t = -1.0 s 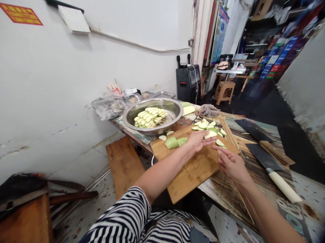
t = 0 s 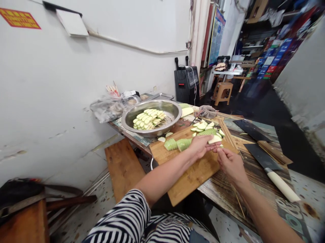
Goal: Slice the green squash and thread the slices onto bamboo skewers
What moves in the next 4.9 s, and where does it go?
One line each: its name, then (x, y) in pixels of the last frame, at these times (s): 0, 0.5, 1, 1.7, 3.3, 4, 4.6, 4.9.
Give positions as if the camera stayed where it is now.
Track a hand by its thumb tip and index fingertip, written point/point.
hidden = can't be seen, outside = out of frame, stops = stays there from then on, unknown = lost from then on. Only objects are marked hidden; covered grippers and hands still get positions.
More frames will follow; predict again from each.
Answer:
bamboo skewer: (218, 148) (211, 146) (212, 145) (212, 147) (220, 145) (209, 149) stops
half-moon green squash slice: (215, 140) (204, 131) (207, 132) (210, 136) (220, 138) (207, 143) stops
half-moon green squash slice: hidden hidden hidden hidden (201, 123) (195, 122) stops
left hand: (213, 137)/(215, 137) (200, 124)/(206, 125) (205, 124)/(211, 126) (210, 129)/(215, 131) (202, 130)/(204, 121) (195, 119)/(193, 120) (194, 120)/(193, 120) (193, 121)/(193, 121)
right hand: (217, 149)/(213, 152) (217, 154)/(215, 153) (218, 154)/(216, 153) (213, 153)/(209, 156) (221, 150)/(216, 151) (210, 156)/(207, 156) (210, 158)/(207, 155) (210, 158)/(207, 155)

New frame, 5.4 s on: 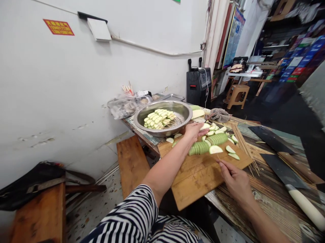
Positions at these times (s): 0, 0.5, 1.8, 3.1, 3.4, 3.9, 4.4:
bamboo skewer: (218, 157) (218, 157) (217, 157) (219, 158) (222, 155) (227, 151) (228, 152)
half-moon green squash slice: (216, 150) (216, 149) (215, 150) (217, 150) (221, 148) (226, 144) (228, 146)
half-moon green squash slice: (205, 126) (204, 126) (206, 128) (211, 132) (218, 137) (223, 132) (226, 131)
left hand: (204, 123)/(203, 124) (203, 123)/(203, 123) (206, 124)/(205, 126) (210, 128)/(211, 128) (217, 132)/(219, 133) (219, 125)/(223, 126) (220, 128)/(223, 126)
right hand: (220, 165)/(216, 161) (220, 164)/(216, 160) (220, 164)/(216, 161) (221, 165)/(216, 163) (223, 163)/(219, 160) (228, 161)/(225, 156) (230, 163)/(228, 155)

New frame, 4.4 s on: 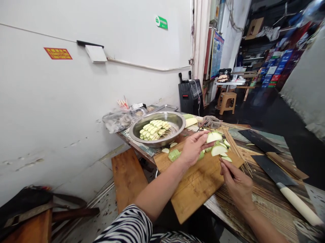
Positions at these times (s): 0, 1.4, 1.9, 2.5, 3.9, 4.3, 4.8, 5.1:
bamboo skewer: (220, 157) (211, 163) (207, 166) (206, 166) (207, 165) (208, 165) (210, 162) (207, 163)
half-moon green squash slice: (219, 151) (208, 157) (204, 160) (204, 160) (206, 159) (206, 159) (209, 156) (205, 157)
half-moon green squash slice: (214, 137) (187, 131) (187, 132) (188, 131) (196, 135) (197, 138) (203, 144) (200, 145)
left hand: (209, 135)/(211, 132) (184, 128)/(187, 128) (184, 129)/(188, 130) (184, 129)/(189, 130) (193, 133)/(197, 133) (196, 135)/(199, 136) (194, 137)/(206, 138) (198, 139)/(202, 143)
right hand: (222, 167)/(221, 160) (215, 176)/(212, 165) (212, 178)/(208, 168) (212, 178)/(207, 169) (212, 177)/(209, 169) (212, 177)/(209, 169) (215, 174)/(212, 166) (212, 175)/(208, 167)

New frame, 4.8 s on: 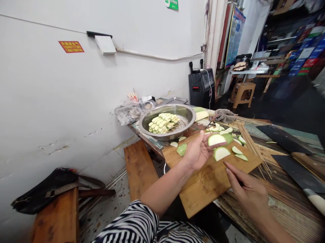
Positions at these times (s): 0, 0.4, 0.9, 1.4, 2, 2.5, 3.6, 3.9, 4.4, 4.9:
bamboo skewer: (223, 160) (219, 160) (220, 160) (239, 150) (240, 151) (223, 155) stops
half-moon green squash slice: (221, 153) (217, 154) (217, 154) (239, 145) (240, 146) (222, 152) stops
half-moon green squash slice: (216, 140) (212, 141) (215, 146) (237, 137) (239, 138) (219, 144) stops
half-moon green squash slice: hidden hidden hidden hidden hidden (204, 126) (205, 128) (206, 128) (207, 129) (210, 129)
left hand: (205, 131)/(220, 133) (210, 134)/(215, 139) (214, 139)/(219, 143) unknown
right hand: (228, 173)/(224, 164) (225, 174)/(220, 165) (225, 173)/(222, 165) (241, 161)/(242, 154) (242, 161)/(240, 155) (228, 171)/(226, 162) stops

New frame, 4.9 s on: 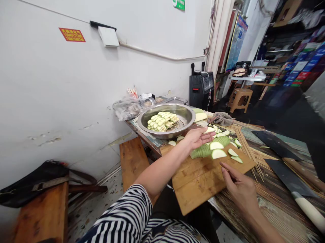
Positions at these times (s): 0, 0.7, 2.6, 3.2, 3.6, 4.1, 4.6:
bamboo skewer: (219, 157) (218, 158) (247, 152) (235, 153) (224, 157) (226, 154) (221, 155)
half-moon green squash slice: (219, 154) (218, 155) (247, 148) (236, 150) (224, 154) (227, 158) (221, 161)
half-moon green squash slice: (216, 146) (216, 147) (247, 141) (235, 141) (221, 145) (225, 144) (220, 147)
half-moon green squash slice: (209, 130) (210, 132) (246, 134) (232, 133) (219, 138) (223, 137) (214, 140)
left hand: (208, 127)/(208, 128) (208, 129)/(208, 130) (216, 136)/(216, 135) (237, 144)/(236, 149) (225, 147)/(225, 150) (224, 144)/(227, 149) (220, 139)/(222, 144)
right hand: (223, 171)/(220, 164) (223, 172)/(220, 165) (247, 161)/(245, 156) (234, 164)/(232, 161) (225, 167)/(220, 165) (228, 167)/(223, 166) (223, 170)/(219, 169)

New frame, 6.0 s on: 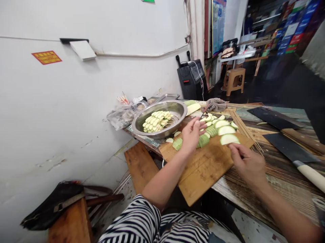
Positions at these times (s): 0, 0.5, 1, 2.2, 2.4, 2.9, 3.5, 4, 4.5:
bamboo skewer: (227, 136) (248, 129) (242, 130) (213, 137) stops
half-moon green squash slice: (230, 140) (248, 132) (243, 133) (218, 147) stops
half-moon green squash slice: (226, 130) (248, 124) (241, 126) (215, 139) stops
half-moon green squash slice: (222, 124) (246, 116) (239, 118) (210, 133) stops
left hand: (199, 121)/(202, 118) (205, 126)/(203, 126) (213, 126)/(207, 122) (199, 118)/(199, 118) (199, 118)/(199, 117) (200, 118)/(200, 117) (202, 118)/(202, 118) (203, 118)/(203, 119) (206, 120)/(205, 119)
right hand: (230, 147)/(227, 146) (249, 140)/(244, 137) (243, 141)/(239, 140) (221, 155)/(219, 152) stops

